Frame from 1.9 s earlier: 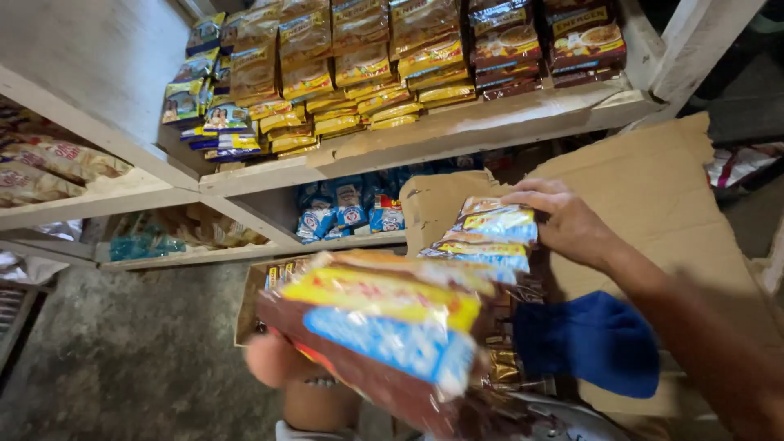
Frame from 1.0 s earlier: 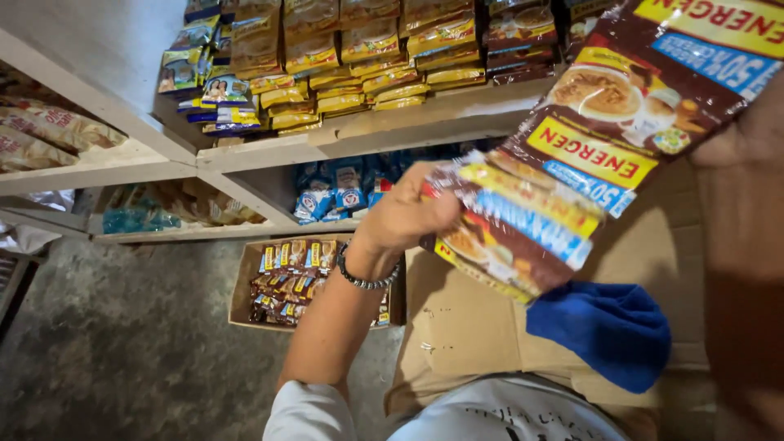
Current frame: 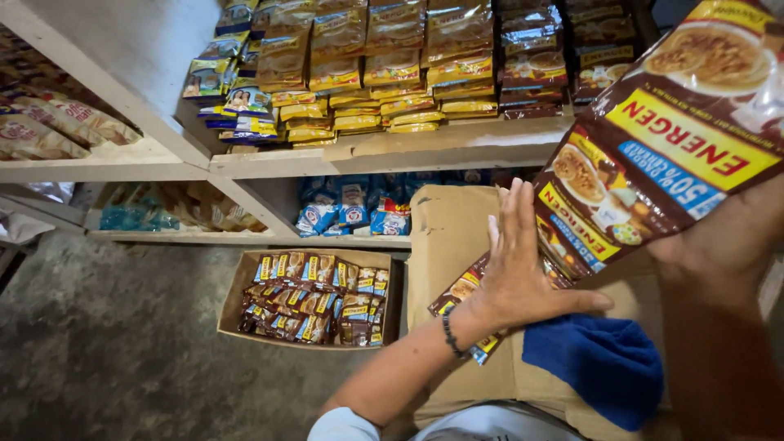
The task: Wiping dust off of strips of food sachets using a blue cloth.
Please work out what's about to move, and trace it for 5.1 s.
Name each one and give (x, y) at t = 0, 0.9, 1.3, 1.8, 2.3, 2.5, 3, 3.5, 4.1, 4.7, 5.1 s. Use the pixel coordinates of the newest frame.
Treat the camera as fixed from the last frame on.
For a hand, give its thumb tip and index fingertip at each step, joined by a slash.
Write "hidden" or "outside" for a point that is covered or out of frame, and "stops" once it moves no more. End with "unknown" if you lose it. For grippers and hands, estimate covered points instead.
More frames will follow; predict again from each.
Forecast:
brown Energen sachet strip: (619, 184) (616, 171) (587, 231) (532, 271) (538, 252) (536, 266) (528, 274) (528, 262) (522, 264) (537, 276) (537, 276)
left hand: (599, 305)/(525, 188) (588, 269)/(543, 200) (562, 293)/(579, 256) (485, 212)/(521, 219) (493, 237)/(510, 223) (500, 242)/(514, 234) (501, 231)/(493, 212) (480, 246)/(503, 243) (501, 238)/(515, 237) (522, 236)/(548, 235) (512, 226)/(542, 235)
right hand: (771, 134)/(725, 80) (690, 155)/(780, 98) (723, 134)/(698, 113) (504, 186)/(499, 158) (595, 214)/(589, 197) (591, 266)/(579, 262) (568, 314)/(548, 309) (570, 186)/(558, 184) (583, 225)/(549, 238) (575, 284)/(549, 284) (564, 307)/(549, 295)

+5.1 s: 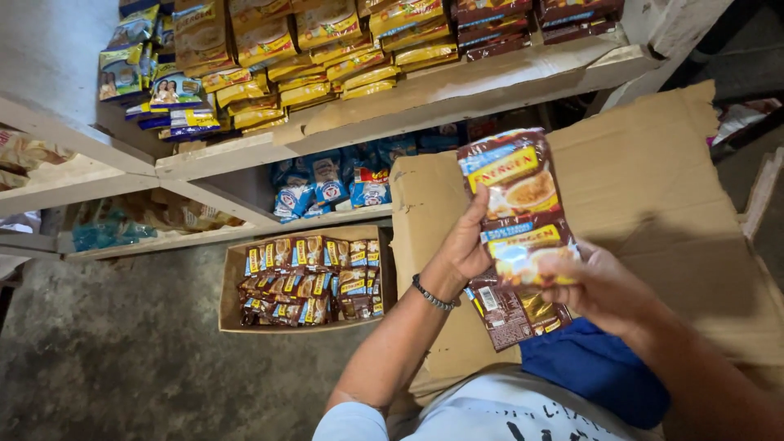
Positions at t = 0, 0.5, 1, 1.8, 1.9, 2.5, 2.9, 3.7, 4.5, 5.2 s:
brown Energen sachet strip: (517, 235) (512, 223) (506, 219) (513, 213) (517, 216) (513, 214) (507, 219) (506, 225) (510, 223) (512, 241)
blue cloth: (595, 372) (595, 372) (595, 372) (595, 372) (595, 372) (595, 372) (595, 372) (540, 353) (504, 235) (481, 174)
left hand: (482, 187)/(516, 189) (479, 196)/(501, 185) (478, 193)/(484, 182) (473, 181)/(502, 176) (476, 180)/(506, 180) (464, 179)/(501, 171) (466, 185)/(507, 182) (450, 187)/(494, 185) (455, 186)/(511, 184) (451, 185)/(506, 191)
right hand: (549, 263)/(532, 251) (548, 239)/(536, 219) (539, 247)/(526, 245) (532, 242)/(531, 248) (526, 243)/(524, 251) (527, 254)/(524, 263) (510, 274)/(502, 283) (580, 389)/(551, 350) (552, 251)/(533, 219) (478, 207)/(470, 190)

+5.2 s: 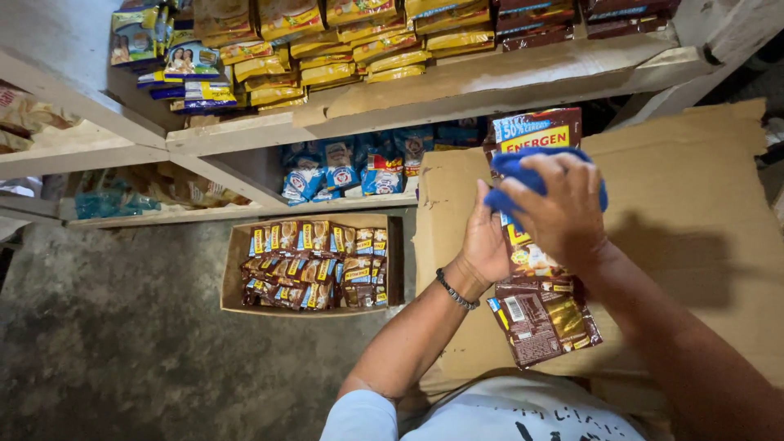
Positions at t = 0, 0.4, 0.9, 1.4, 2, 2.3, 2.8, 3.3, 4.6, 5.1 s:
brown Energen sachet strip: (539, 245) (540, 227) (543, 231) (536, 238) stops
blue cloth: (539, 178) (545, 239) (536, 225) (587, 201) (541, 211) (587, 200) (532, 194) (551, 220) (570, 217) (584, 293)
left hand: (479, 180)/(538, 192) (477, 178)/(547, 192) (482, 183)/(549, 198) (471, 178)/(539, 190) (464, 185)/(525, 198) (468, 180)/(540, 187) (476, 191)/(521, 192) (479, 195)/(524, 204) (507, 214)/(544, 221) (504, 214)/(545, 218)
right hand: (507, 207)/(501, 188) (508, 276)/(510, 252) (495, 260)/(491, 233) (545, 208)/(553, 200) (511, 240)/(505, 229) (556, 217)/(557, 203) (507, 219)/(500, 204) (517, 232)/(518, 215) (543, 246)/(553, 212) (570, 318)/(565, 286)

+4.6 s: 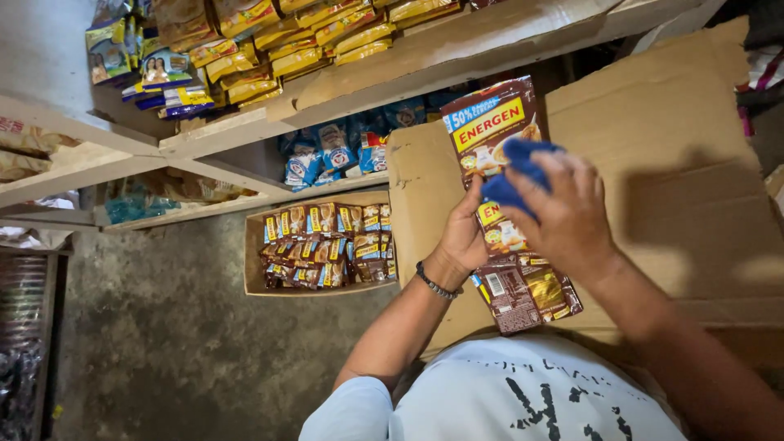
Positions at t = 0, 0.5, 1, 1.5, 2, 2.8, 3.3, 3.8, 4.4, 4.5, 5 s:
blue cloth: (522, 174) (548, 249) (558, 149) (511, 251) (583, 231) (488, 234) (611, 188) (613, 167) (475, 176) (478, 181) (476, 234)
left hand: (476, 178)/(512, 179) (473, 178)/(513, 176) (463, 174)/(516, 174) (453, 172)/(520, 178) (458, 172)/(512, 169) (452, 172)/(516, 180) (461, 177)/(514, 167) (455, 167)/(496, 164) (441, 168)/(491, 170) (439, 172)/(491, 171) (433, 179)/(488, 175)
right hand: (509, 205)/(515, 169) (545, 272)/(536, 241) (539, 176)/(547, 149) (507, 288)/(496, 276) (578, 268)/(569, 246) (481, 264)/(470, 266) (597, 220)/(595, 190) (595, 189)/(602, 160) (466, 199)/(462, 170) (467, 212)/(461, 184) (470, 253)/(462, 239)

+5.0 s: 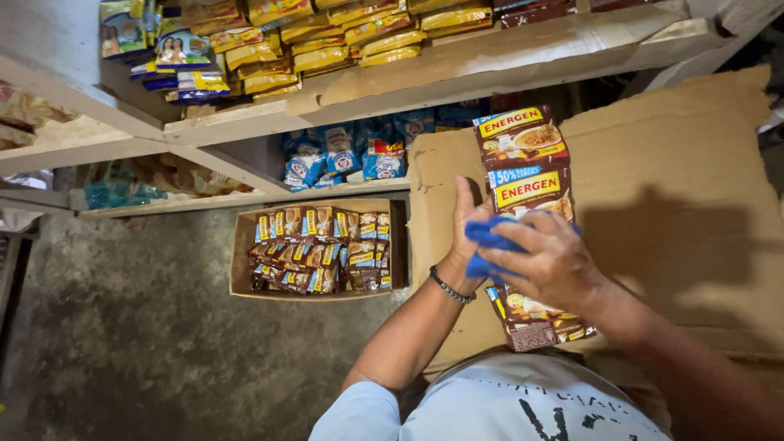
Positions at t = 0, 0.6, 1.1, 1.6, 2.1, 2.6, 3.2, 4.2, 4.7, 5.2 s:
brown Energen sachet strip: (530, 220) (539, 234) (539, 226) (534, 221) (545, 229) (540, 225) (539, 223) (539, 228) (541, 244) (550, 227)
blue cloth: (500, 245) (512, 127) (518, 222) (500, 224) (537, 119) (563, 224) (575, 212) (623, 204) (508, 181) (608, 161)
left hand: (454, 185)/(512, 187) (464, 183)/(524, 180) (459, 182)/(524, 188) (457, 186)/(514, 196) (495, 175)/(538, 181) (497, 180)/(536, 181) (510, 178)/(552, 183) (537, 205)/(537, 192) (539, 235)/(543, 205) (533, 222)/(544, 194)
right hand: (491, 264)/(485, 249) (508, 141)/(514, 124) (512, 237)/(511, 220) (494, 239)/(490, 226) (529, 137)/(536, 119) (560, 237)/(562, 212) (567, 210)/(574, 189) (603, 212)/(609, 196) (498, 202)/(494, 185) (593, 173)/(607, 159)

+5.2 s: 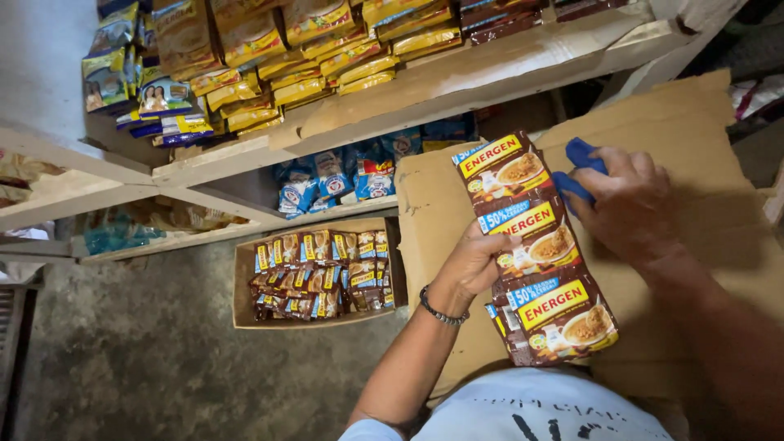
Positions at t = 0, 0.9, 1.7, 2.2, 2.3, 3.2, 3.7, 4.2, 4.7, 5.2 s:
brown Energen sachet strip: (533, 245) (531, 249) (537, 245) (541, 256) (542, 260) (550, 257) (544, 258) (556, 267) (546, 247) (538, 233)
blue cloth: (581, 174) (515, 190) (549, 182) (605, 184) (620, 186) (608, 192) (639, 206) (614, 216) (624, 156) (502, 243)
left hand: (516, 242)/(523, 212) (516, 246)/(516, 211) (518, 248)/(526, 206) (511, 223)/(522, 200) (521, 235)/(527, 205) (517, 195)/(553, 190) (514, 260)/(530, 227) (533, 292)/(566, 269) (530, 251)/(547, 239) (452, 178)/(515, 180)
right hand: (568, 187)/(579, 172) (506, 212)/(497, 199) (543, 211)/(541, 192) (596, 193)/(598, 170) (607, 186)/(614, 162) (602, 197)/(598, 167) (631, 185)/(616, 155) (572, 198)/(546, 158) (597, 140)/(605, 98) (496, 265)/(488, 240)

